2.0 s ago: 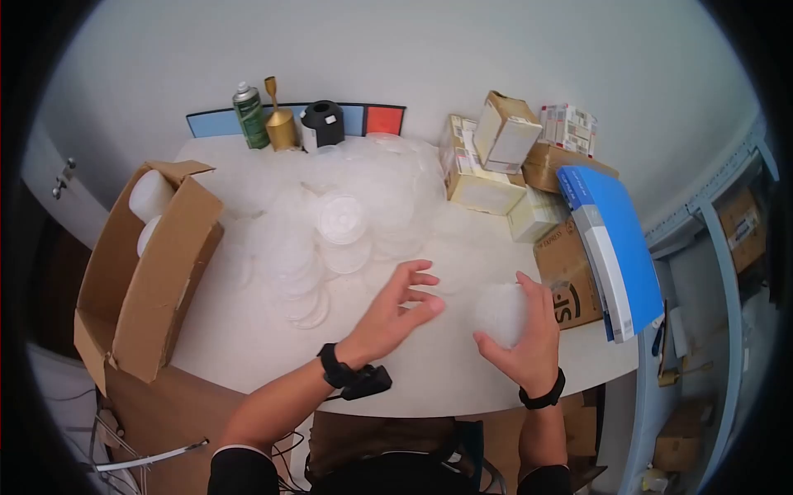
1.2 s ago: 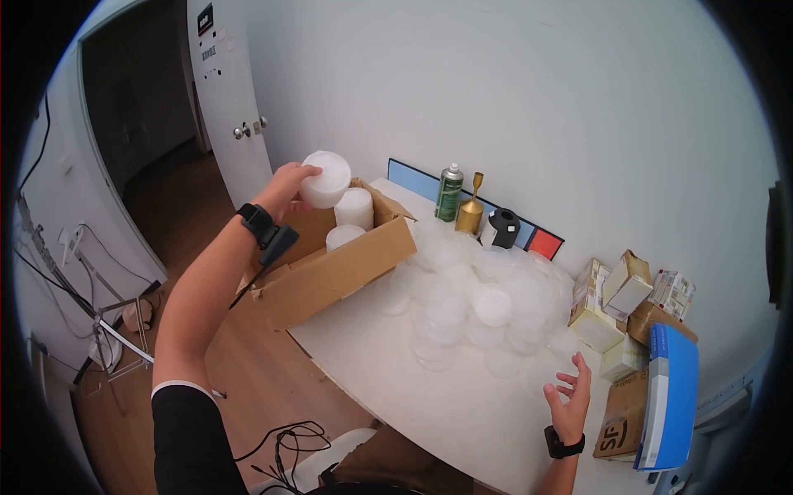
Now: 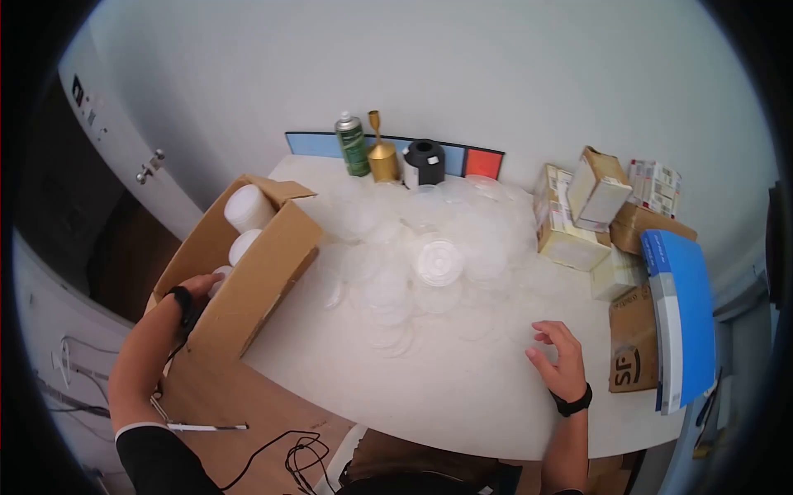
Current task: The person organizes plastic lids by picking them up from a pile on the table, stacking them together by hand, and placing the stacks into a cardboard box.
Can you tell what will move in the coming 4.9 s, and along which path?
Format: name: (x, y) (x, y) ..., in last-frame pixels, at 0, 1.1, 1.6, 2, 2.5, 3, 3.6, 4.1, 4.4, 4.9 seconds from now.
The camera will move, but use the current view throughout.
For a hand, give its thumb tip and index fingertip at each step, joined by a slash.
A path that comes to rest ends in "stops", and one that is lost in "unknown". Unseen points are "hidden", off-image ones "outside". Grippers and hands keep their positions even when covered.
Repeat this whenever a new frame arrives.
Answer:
short stack of clear plastic lids: hidden hidden (494, 323) (488, 307) (483, 309) (481, 323) (494, 330) (496, 333) (502, 321) (491, 349)
few nested clear plastic lids: hidden (541, 278) (541, 278) (531, 271) (535, 311) (503, 331) (499, 329) hidden hidden hidden
left hand: (224, 274)/(228, 283) (489, 342)/(487, 289) (486, 304)/(500, 312) (477, 304)/(482, 304) (474, 317)/(487, 304) (473, 326)/(497, 311) (491, 333)/(505, 319) (489, 321)/(505, 310) (495, 332)/(501, 303) (491, 332)/(510, 325)
right hand: (531, 351)/(540, 328) (536, 336)/(547, 315) (547, 304)/(560, 285) (545, 285)/(541, 273) (555, 332)/(556, 307) (511, 337)/(524, 309) (516, 335)/(523, 320) (506, 343)/(533, 310) (480, 357)/(520, 293) (489, 375)/(506, 332)

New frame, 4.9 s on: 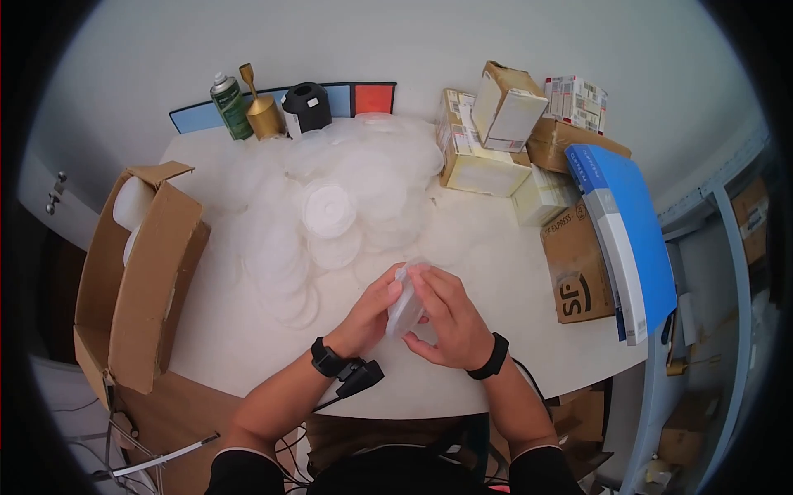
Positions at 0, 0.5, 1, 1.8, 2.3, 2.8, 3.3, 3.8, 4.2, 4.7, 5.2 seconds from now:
short stack of clear plastic lids: (404, 301) (405, 295) (405, 299) (413, 304) (409, 307) (419, 308) (424, 301) (426, 293) (417, 298) (388, 289) (387, 292)
clear plastic lid: hidden hidden hidden (454, 213) (454, 213) (454, 213) (454, 213) (454, 213) (454, 213) (454, 213) (474, 209)
left hand: (397, 281)/(423, 268) (391, 279)/(425, 269) (387, 274)/(424, 278) (384, 268)/(430, 281) (391, 275)/(406, 285) (395, 274)/(404, 284) (393, 271)/(403, 279) (401, 284)/(408, 285) (429, 317)/(420, 259) (391, 297)/(417, 257) (387, 287)/(416, 261)
right hand: (411, 330)/(413, 277) (408, 325)/(417, 293) (421, 321)/(408, 291) (402, 335)/(417, 268) (402, 333)/(407, 271) (410, 343)/(440, 266) (412, 339)/(447, 265) (404, 325)/(439, 256) (400, 325)/(424, 257) (461, 243)/(488, 207) (498, 227)/(492, 212)

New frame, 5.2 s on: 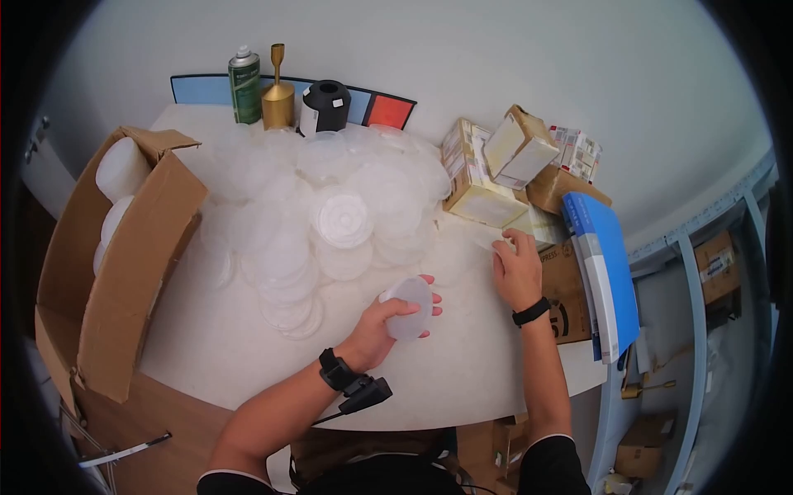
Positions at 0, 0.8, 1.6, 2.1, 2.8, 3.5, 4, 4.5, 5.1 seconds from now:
short stack of clear plastic lids: (406, 308) (403, 299) (414, 304) (419, 309) (422, 310) (421, 311) (414, 310) stops
clear plastic lid: (491, 239) (481, 294) (434, 311) (442, 317) (436, 306) hidden hidden hidden hidden
clear plastic lid: hidden hidden hidden (457, 256) (457, 256) (459, 259) (460, 259) (480, 290) (461, 312)
left hand: (415, 304)/(431, 280) (404, 291)/(423, 272) (442, 325)/(439, 278) (445, 325)/(446, 289) (441, 330)/(440, 293) (433, 312)/(443, 293) (425, 305)/(437, 290) (416, 292)/(433, 288) (414, 291)/(432, 286)
right hand: (499, 256)/(497, 242) (468, 316)/(493, 272) (423, 345)/(434, 291) (425, 347)/(436, 300) (419, 345)/(439, 292) (461, 263)/(464, 251) (472, 260)/(473, 254) (485, 287)/(487, 274) (454, 341)/(456, 285)

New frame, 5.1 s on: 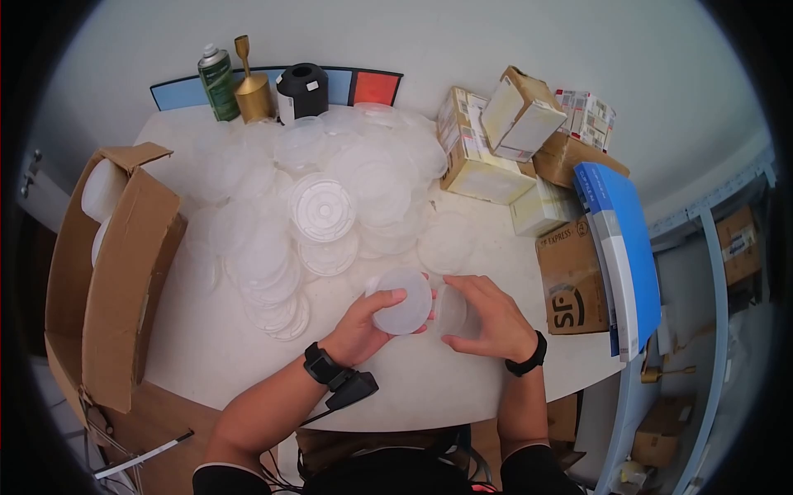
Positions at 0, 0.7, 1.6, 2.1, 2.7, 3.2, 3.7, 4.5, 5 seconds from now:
short stack of clear plastic lids: (400, 301) (408, 306) (409, 312) (411, 314) (413, 312) (411, 312) (412, 311) (394, 292) (411, 310)
clear plastic lid: (456, 309) (447, 318) (423, 318) (418, 318) hidden hidden hidden hidden hidden
clear plastic lid: (445, 249) (445, 249) (445, 249) (445, 249) (445, 249) (453, 273) (476, 286) (476, 284) (449, 321)
left hand: (399, 288)/(425, 278) (423, 318)/(432, 285) (419, 315)/(432, 289) (422, 320)/(433, 292) (422, 334)/(436, 289) (423, 325)/(436, 287) (423, 320)/(434, 284) (378, 276)/(410, 259) (396, 312)/(420, 276)
right hand: (451, 339)/(452, 277) (456, 300)/(456, 289) (411, 353)/(434, 289) (408, 352)/(428, 294) (450, 295)/(451, 271) (448, 303)/(466, 273) (463, 290)/(488, 268) (463, 302)/(495, 254) (433, 349)/(465, 288)

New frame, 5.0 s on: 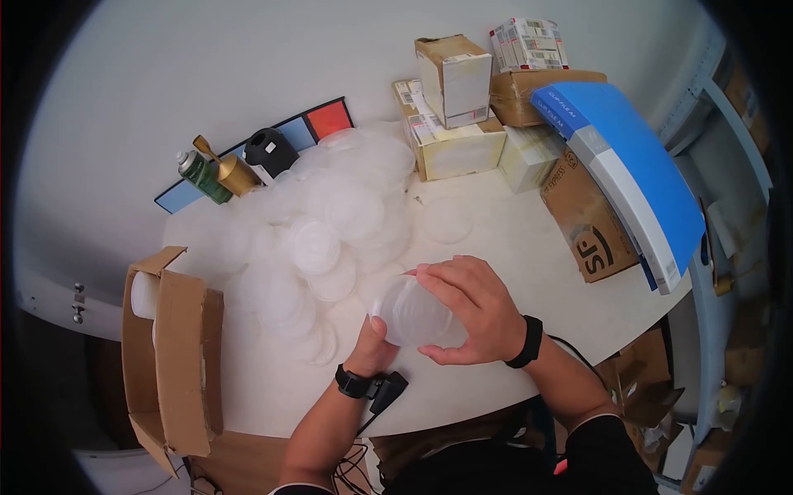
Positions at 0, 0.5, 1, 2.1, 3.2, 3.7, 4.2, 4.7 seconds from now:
short stack of clear plastic lids: (401, 309) (401, 312) (402, 313) (408, 326) (517, 227) stops
clear plastic lid: (430, 312) (410, 312) (409, 315) (400, 327) hidden hidden hidden hidden
clear plastic lid: (447, 220) (447, 220) (447, 220) (447, 220) (447, 220) (447, 220) (447, 224) (431, 258)
left hand: (371, 318)/(413, 274) (385, 325)/(418, 278) (388, 324)/(419, 283) (366, 292)/(424, 284) (402, 308)/(433, 283) (400, 306)/(431, 286) (404, 304)/(430, 309) (387, 295)/(412, 281)
right hand: (428, 341)/(424, 277) (413, 343)/(409, 275) (413, 345)/(408, 279) (423, 353)/(394, 303) (510, 253)/(527, 191) (514, 248)/(528, 197) (439, 249)/(445, 196) (421, 293)/(411, 220)

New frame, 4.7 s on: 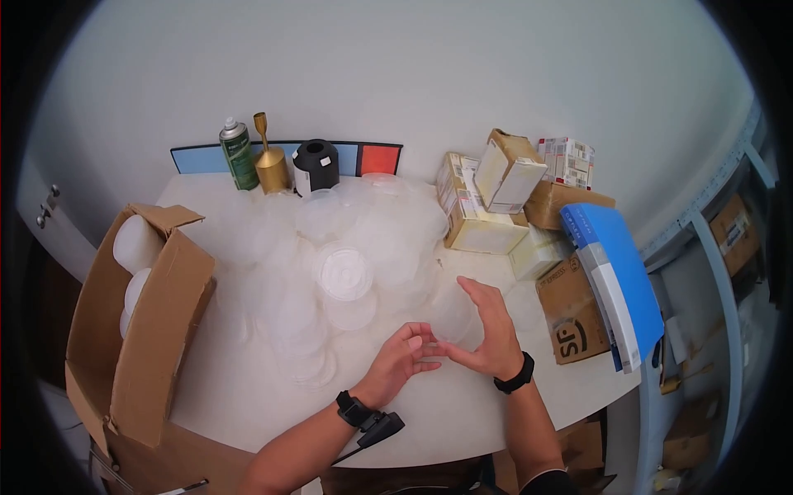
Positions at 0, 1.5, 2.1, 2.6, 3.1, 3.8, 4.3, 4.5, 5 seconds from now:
clear plastic lid: (454, 314) (393, 369) (380, 351) (391, 354) (386, 364) (392, 369) (394, 368) stops
clear plastic lid: hidden (431, 342) (446, 337) (432, 346) (408, 369) (399, 371) (394, 370) (395, 371) (402, 372)
left hand: (416, 336)/(433, 330) (397, 364)/(426, 360) (376, 339)/(408, 332) (389, 352)/(410, 327) (368, 326)/(415, 328) (364, 327)/(416, 334) (370, 326)/(415, 334) (373, 327)/(413, 329) (385, 331)/(418, 331)
right hand: (446, 341)/(465, 279) (458, 338)/(470, 338) (439, 357)/(456, 306) (431, 370)/(439, 314) (413, 395)/(407, 343) (405, 396)/(398, 346) (395, 398)/(406, 352) stops

